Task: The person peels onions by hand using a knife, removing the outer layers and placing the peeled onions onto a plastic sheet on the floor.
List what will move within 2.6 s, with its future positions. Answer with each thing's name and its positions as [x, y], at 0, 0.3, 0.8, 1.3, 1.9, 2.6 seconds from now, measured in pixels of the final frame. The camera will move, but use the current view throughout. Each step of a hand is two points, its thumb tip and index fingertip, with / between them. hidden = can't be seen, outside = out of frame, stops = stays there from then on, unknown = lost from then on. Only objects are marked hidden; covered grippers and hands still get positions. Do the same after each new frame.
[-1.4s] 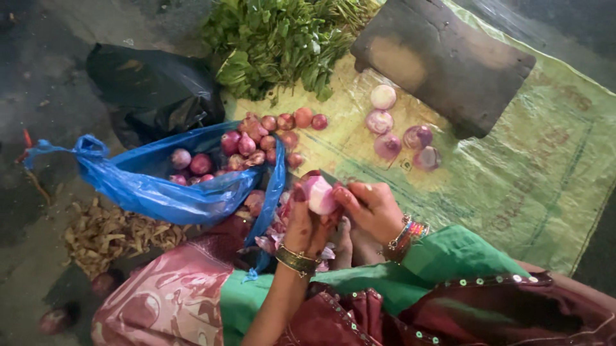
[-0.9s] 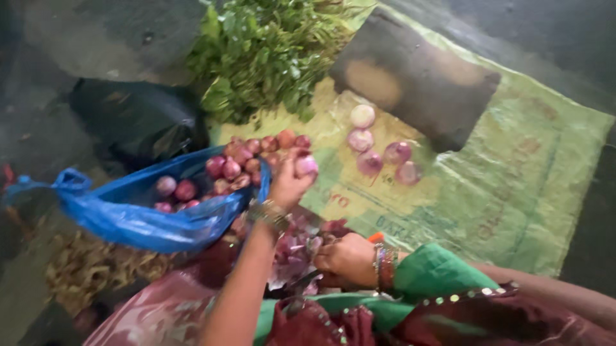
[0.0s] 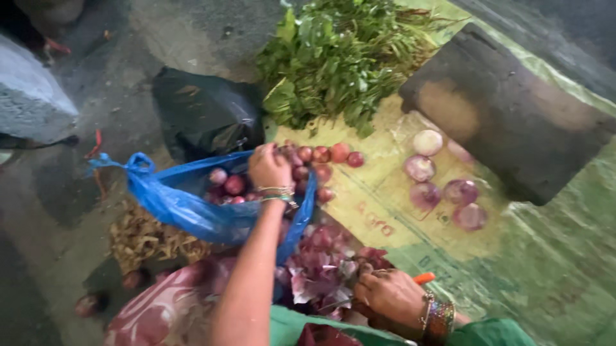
orange-handled knife: [418, 280] [420, 282] [396, 255] [372, 231] [368, 233] [383, 228]
unpeeled red onion: [235, 185] [240, 182] [246, 179] [325, 221] [360, 257] [371, 247]
left hand: [278, 151]/[275, 143] [258, 190]/[251, 175] [257, 178]/[242, 164] [324, 223]/[327, 199] [374, 256]/[373, 230] [371, 251]/[372, 213]
right hand: [361, 308]/[367, 298] [364, 310]/[360, 298] [356, 301]/[357, 286] [373, 246]/[375, 240] [366, 274]/[386, 245] [388, 237]/[376, 248]

